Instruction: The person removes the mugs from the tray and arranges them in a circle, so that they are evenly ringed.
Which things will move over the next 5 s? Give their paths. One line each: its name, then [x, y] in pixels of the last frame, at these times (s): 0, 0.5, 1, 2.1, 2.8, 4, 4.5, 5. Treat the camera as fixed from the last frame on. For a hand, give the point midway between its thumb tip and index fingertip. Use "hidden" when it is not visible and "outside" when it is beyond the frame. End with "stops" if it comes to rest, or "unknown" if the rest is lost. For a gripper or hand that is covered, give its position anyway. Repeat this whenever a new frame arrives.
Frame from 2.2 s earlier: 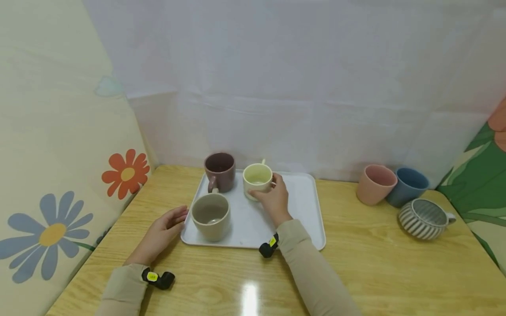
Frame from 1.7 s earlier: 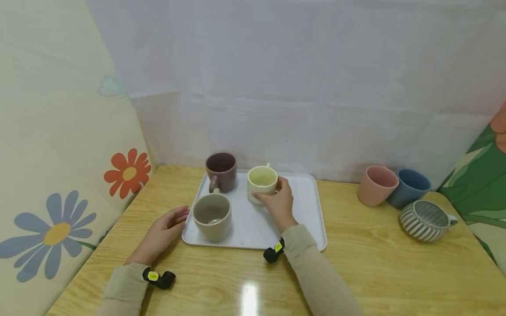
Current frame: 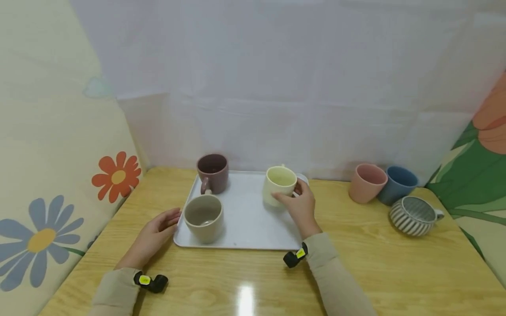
pale yellow mug: [280, 185] [303, 185] [321, 187] [335, 192] [341, 195] [345, 194] stops
right hand: [266, 184] [289, 183] [306, 185] [321, 189] [323, 193] [333, 197] [339, 185] [306, 183]

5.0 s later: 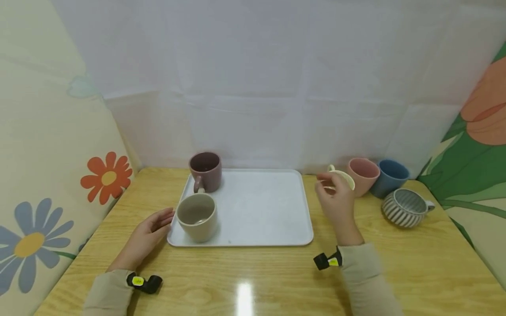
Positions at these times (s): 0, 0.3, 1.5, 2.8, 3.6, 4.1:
wide grey-beige mug: [198, 217] [198, 217] [198, 217] [198, 219] [210, 215] [224, 206]
right hand: [299, 179] [267, 189] [194, 215] [191, 220] [201, 215] [215, 209]

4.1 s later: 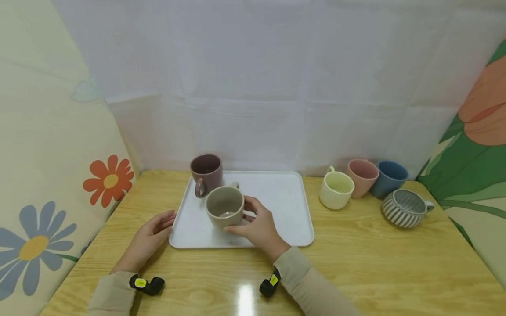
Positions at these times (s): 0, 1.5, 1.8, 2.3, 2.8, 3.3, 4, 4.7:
wide grey-beige mug: [225, 208] [309, 208] [326, 214] [350, 222] [351, 222] [351, 219] [353, 216] [352, 215]
right hand: [216, 210] [296, 213] [312, 220] [335, 227] [337, 224] [336, 222] [338, 217] [356, 197]

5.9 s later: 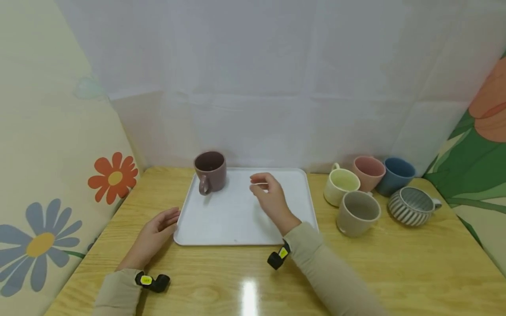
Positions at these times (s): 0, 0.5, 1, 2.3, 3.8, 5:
dark purple mug: [210, 170] [210, 170] [210, 170] [213, 184] [280, 192] [397, 183]
right hand: [235, 181] [199, 189] [189, 191] [207, 195] [285, 204] [411, 205]

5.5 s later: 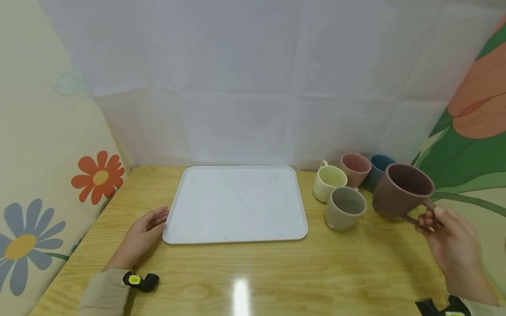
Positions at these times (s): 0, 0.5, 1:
dark purple mug: [402, 191] [393, 205] [385, 216]

